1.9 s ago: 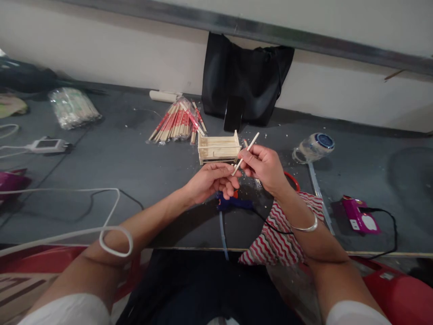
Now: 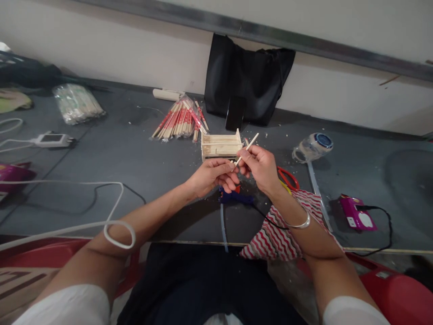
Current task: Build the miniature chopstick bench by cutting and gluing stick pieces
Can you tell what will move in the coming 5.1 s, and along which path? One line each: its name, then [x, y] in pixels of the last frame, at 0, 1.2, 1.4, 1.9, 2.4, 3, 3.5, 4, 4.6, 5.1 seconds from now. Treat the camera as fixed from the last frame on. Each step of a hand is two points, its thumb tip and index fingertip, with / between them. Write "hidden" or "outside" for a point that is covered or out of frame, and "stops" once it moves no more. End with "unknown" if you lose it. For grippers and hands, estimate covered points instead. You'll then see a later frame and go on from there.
scissors with yellow and red handles: [286, 179] [275, 173] [277, 171] [263, 180] [244, 179] [244, 180] [245, 181] [245, 182] [243, 183] [261, 187]
bare wooden chopstick: [246, 151] [247, 147] [245, 146] [239, 140] [248, 152] [247, 154] [246, 154] [244, 156] hidden hidden
short wooden stick piece: hidden hidden hidden hidden hidden hidden hidden hidden [233, 174] [228, 162]
left hand: [240, 166]/[237, 172] [238, 166]/[231, 171] [232, 163]/[227, 173] [222, 159]/[222, 169] [227, 168]/[225, 176] [229, 170]/[227, 180] [239, 171]/[229, 181] [235, 172]/[229, 180] [238, 176]/[229, 186] [234, 166]/[233, 169]
right hand: [236, 147]/[240, 160] [276, 181]/[275, 166] [272, 175]/[274, 168] [258, 187]/[244, 167] [244, 190]/[226, 168] [244, 191]/[224, 168] [245, 192]/[225, 169] [235, 185]/[233, 185] [238, 187]/[235, 185] [264, 190]/[254, 181]

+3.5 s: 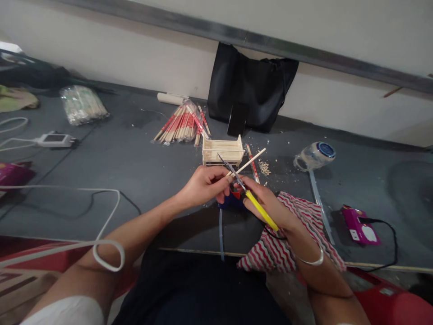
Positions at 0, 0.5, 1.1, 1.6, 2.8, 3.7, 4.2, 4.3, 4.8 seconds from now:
scissors with yellow and red handles: [246, 190] [245, 191] [243, 191] [261, 196] [265, 192] stops
blue hot glue gun: [228, 200] [228, 200] [228, 200] [228, 200] [228, 200] [248, 178] [244, 173] [244, 172] [238, 172]
short wooden stick piece: hidden hidden [234, 181] [229, 169] [229, 175] [210, 158] hidden hidden hidden
left hand: [240, 179]/[229, 189] [236, 180]/[229, 188] [238, 183]/[229, 194] [235, 174]/[233, 176] [233, 179]/[228, 178] [212, 161]/[207, 161] [196, 145]/[188, 151] [198, 147]/[191, 151] [201, 151]/[196, 151]
right hand: [245, 200]/[226, 176] [236, 193]/[233, 192] [238, 194]/[235, 192] [264, 199]/[254, 189] [230, 173]/[226, 176] [249, 191]/[242, 162] unknown

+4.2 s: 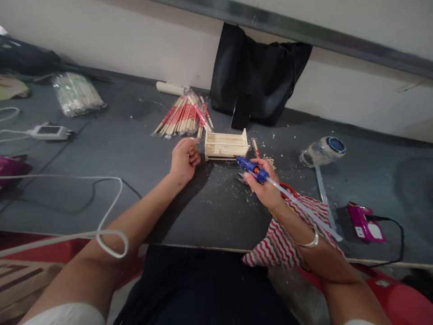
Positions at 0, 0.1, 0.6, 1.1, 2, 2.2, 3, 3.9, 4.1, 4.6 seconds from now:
blue hot glue gun: [253, 170] [252, 169] [246, 169] [244, 172] [237, 174] [238, 174] [247, 169] [251, 169] [251, 169] [259, 168]
short wooden stick piece: hidden hidden hidden hidden hidden hidden [192, 149] [222, 157] stops
left hand: [199, 139]/[191, 145] [201, 141]/[194, 145] [204, 145]/[199, 145] [204, 146]/[200, 145] [204, 146]/[200, 146] [204, 146]/[200, 146] [200, 140]/[199, 144] [225, 156]/[220, 159] stops

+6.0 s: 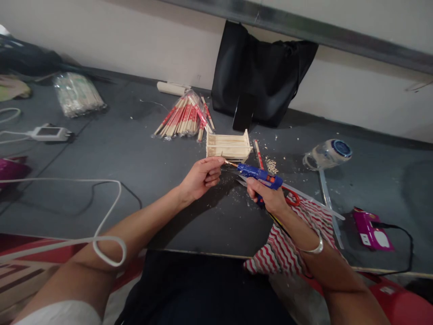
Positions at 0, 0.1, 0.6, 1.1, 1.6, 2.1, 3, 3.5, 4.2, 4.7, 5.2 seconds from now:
blue hot glue gun: [260, 177] [261, 177] [260, 178] [245, 194] [242, 196] stops
short wooden stick piece: [225, 162] [225, 161] [226, 161] [223, 158] [230, 163] [227, 161] [236, 157] stops
left hand: [228, 162]/[216, 166] [228, 162]/[216, 167] [228, 161]/[217, 166] [225, 158]/[221, 159] [228, 165]/[226, 165] [227, 165]/[230, 166] [206, 147]/[209, 142] [210, 155]/[215, 147] stops
right hand: [243, 177]/[253, 196] [243, 177]/[253, 196] [244, 177]/[253, 197] [251, 199]/[246, 192] [238, 172]/[229, 166] [230, 165]/[220, 156] [237, 154]/[235, 154] [236, 153]/[234, 154] [236, 154]/[234, 154] [237, 154]/[234, 155] [234, 156]/[233, 153]

